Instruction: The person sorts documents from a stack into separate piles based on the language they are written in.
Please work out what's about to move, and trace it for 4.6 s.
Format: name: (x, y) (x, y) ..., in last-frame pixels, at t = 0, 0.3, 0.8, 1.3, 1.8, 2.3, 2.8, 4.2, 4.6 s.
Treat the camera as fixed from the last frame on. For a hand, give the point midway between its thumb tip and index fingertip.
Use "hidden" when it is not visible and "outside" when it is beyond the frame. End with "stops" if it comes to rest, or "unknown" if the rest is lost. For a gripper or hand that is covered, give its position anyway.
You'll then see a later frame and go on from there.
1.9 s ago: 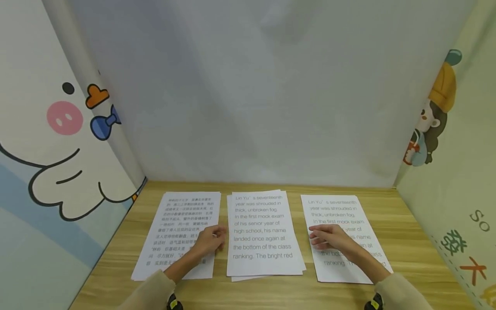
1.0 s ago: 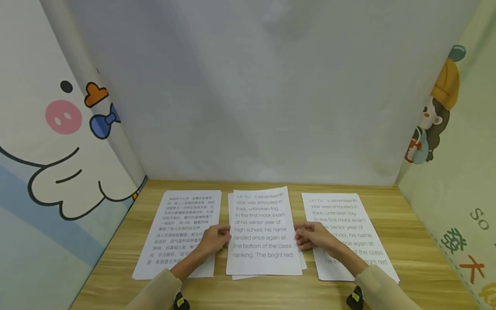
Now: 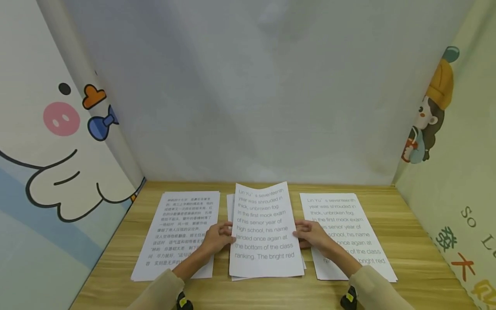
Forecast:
white sheet with English text: (264, 230) (268, 224) (273, 219) (286, 217) (305, 218) (325, 220) (338, 223) (343, 234) (340, 235)
left hand: (232, 227) (234, 224) (239, 222) (251, 219) (269, 220) (289, 222) (302, 225) (306, 231) (297, 226)
right hand: (288, 224) (291, 218) (298, 216) (309, 216) (328, 219) (347, 220) (355, 220) (366, 228) (370, 226)

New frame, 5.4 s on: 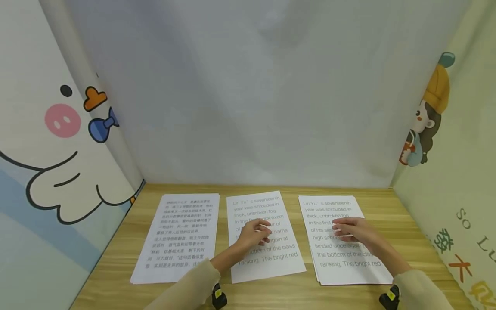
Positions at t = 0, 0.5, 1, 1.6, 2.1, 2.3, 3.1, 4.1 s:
white sheet with English text: (262, 234) (262, 234) (262, 234) (264, 234) (264, 233) (264, 233) (263, 231) (272, 221)
left hand: (265, 225) (234, 230) (226, 232) (231, 230) (230, 227) (231, 226) (230, 229) (235, 221)
right hand: (327, 221) (307, 223) (296, 227) (289, 228) (288, 226) (287, 226) (286, 229) (297, 224)

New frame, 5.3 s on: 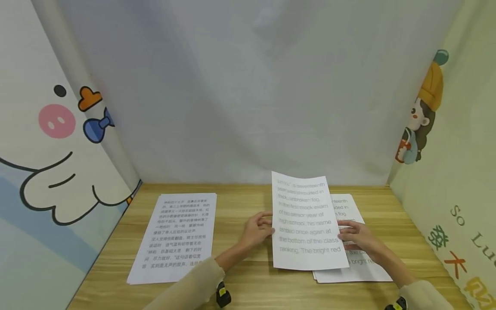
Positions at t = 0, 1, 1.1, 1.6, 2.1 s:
white sheet with English text: (305, 220) (338, 226) (338, 228) (340, 233) hidden
left hand: (269, 218) (301, 223) (302, 225) (304, 229) unknown
right hand: (329, 225) (363, 230) stops

